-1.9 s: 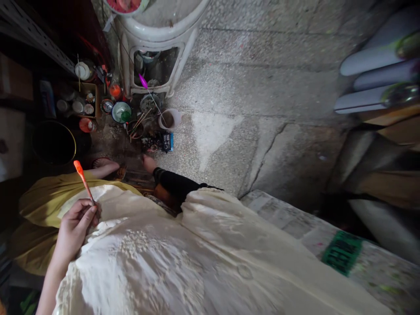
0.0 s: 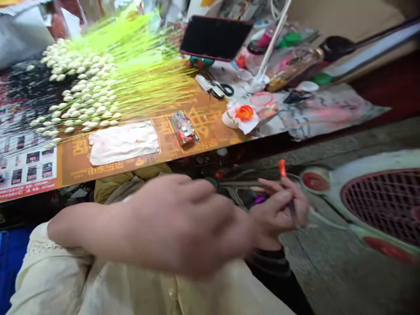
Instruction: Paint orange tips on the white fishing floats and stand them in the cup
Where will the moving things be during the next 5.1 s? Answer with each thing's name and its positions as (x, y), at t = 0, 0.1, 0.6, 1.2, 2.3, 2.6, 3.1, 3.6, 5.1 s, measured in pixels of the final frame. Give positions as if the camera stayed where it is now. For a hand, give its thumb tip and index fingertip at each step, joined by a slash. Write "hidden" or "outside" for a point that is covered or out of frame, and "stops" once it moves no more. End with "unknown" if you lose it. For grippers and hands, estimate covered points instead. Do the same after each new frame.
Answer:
orange-tipped paintbrush: (289, 192) (298, 189) (217, 146) (165, 144) (150, 144) (150, 143) (150, 142) (152, 135) (297, 99)
white fishing float with long thin stem: hidden hidden hidden hidden (102, 156) (100, 157) (96, 156) (83, 157) (93, 147)
left hand: (226, 229)/(222, 222) (147, 161)/(151, 161) (77, 135)/(75, 136) (20, 144)/(22, 141) (36, 181)/(49, 171) (35, 181)/(48, 171) (27, 183)/(39, 173) (100, 159)/(102, 145) (132, 138)/(138, 125)
right hand: (283, 191)/(279, 177) (298, 189)/(296, 172) (215, 148)/(205, 132) (165, 152)/(157, 142) (147, 155)/(144, 138) (146, 155)/(145, 137) (147, 154)/(146, 137) (148, 146)/(147, 123) (288, 91)/(269, 101)

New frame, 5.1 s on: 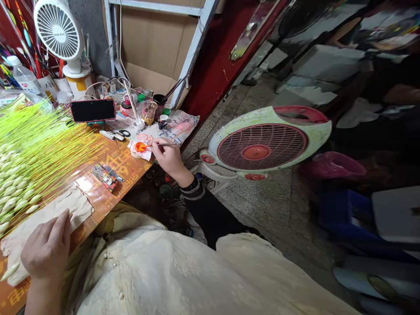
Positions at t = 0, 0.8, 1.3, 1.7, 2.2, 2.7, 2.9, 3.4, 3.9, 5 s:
orange-tipped paintbrush: (159, 144) (156, 142) (156, 141) (162, 145) (166, 149) (165, 146) (167, 147) (168, 150) (140, 192) (131, 194)
right hand: (152, 143)/(149, 147) (147, 142)/(147, 149) (149, 140)/(147, 147) (156, 144)/(151, 146) (161, 147)/(155, 149) (161, 143)/(153, 147) (164, 143)/(156, 146) (164, 146)/(158, 147) (140, 195)/(132, 190) (130, 197)/(123, 190)

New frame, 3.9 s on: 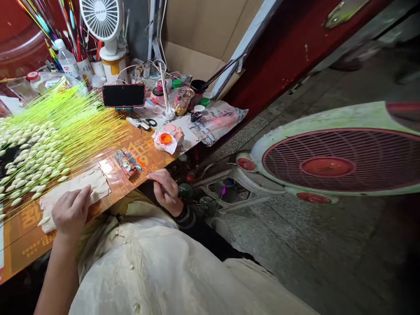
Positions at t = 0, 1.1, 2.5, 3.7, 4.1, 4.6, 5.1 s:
orange-tipped paintbrush: (156, 182) (147, 181) (152, 179) (139, 192) stops
right hand: (156, 184)/(148, 178) (145, 184)/(139, 176) (150, 181)/(145, 172) (137, 194)/(131, 186) (136, 194)/(130, 187) (137, 194)/(131, 186) (139, 195)/(133, 185)

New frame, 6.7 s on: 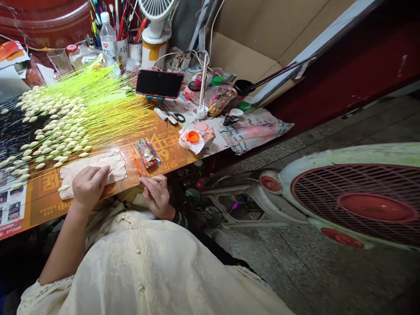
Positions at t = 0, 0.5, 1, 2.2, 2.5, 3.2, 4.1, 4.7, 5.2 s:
orange-tipped paintbrush: (146, 184) (136, 188) (136, 186) (128, 189) (129, 188) (124, 195) (127, 191) (128, 193) (120, 195)
white fishing float with long thin stem: (65, 187) (64, 188) (64, 188) (65, 189) (65, 190) (62, 196) stops
left hand: (107, 172)/(109, 168) (108, 173)/(110, 169) (108, 173)/(111, 169) (109, 174)/(111, 170) (109, 174)/(111, 170) (87, 184)/(89, 180) stops
right hand: (145, 189)/(142, 178) (137, 195)/(131, 185) (137, 193)/(132, 182) (130, 198)/(122, 188) (132, 197)/(124, 187) (126, 205)/(117, 195) (130, 199)/(121, 190) (131, 201)/(123, 192) (123, 203)/(114, 195)

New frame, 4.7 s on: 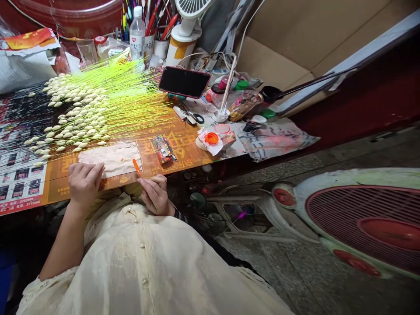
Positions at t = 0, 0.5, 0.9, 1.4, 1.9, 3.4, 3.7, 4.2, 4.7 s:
orange-tipped paintbrush: (143, 182) (134, 184) (136, 182) (132, 187) (127, 186) (125, 190) (120, 189) stops
right hand: (143, 191)/(140, 180) (136, 192)/(130, 182) (137, 191)/(131, 180) (134, 195)/(129, 185) (130, 193)/(120, 185) (129, 198)/(120, 189) (124, 196)/(114, 188) stops

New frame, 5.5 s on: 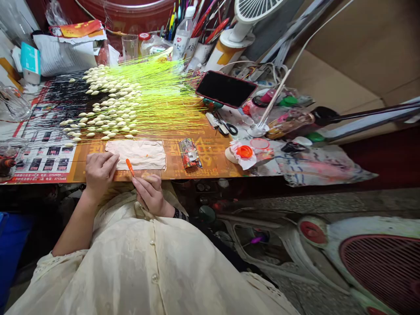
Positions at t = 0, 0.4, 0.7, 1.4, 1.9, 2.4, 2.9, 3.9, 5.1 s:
orange-tipped paintbrush: (136, 181) (134, 180) (133, 181) (133, 183) (128, 181) (127, 181) (127, 180) (127, 180) (135, 186)
left hand: (116, 162)/(119, 156) (116, 162)/(120, 157) (116, 162)/(120, 156) (113, 164)/(115, 154) (112, 164)/(114, 155) (112, 165)/(115, 155) (112, 165)/(115, 155) (112, 164)/(114, 155) (110, 161)/(111, 152)
right hand: (136, 191)/(129, 182) (135, 188)/(127, 180) (135, 189)/(126, 179) (136, 192)/(127, 183) (131, 190)/(122, 180) (129, 189)/(120, 181) (130, 189)/(120, 180) (128, 190)/(120, 181) (138, 195)/(133, 185)

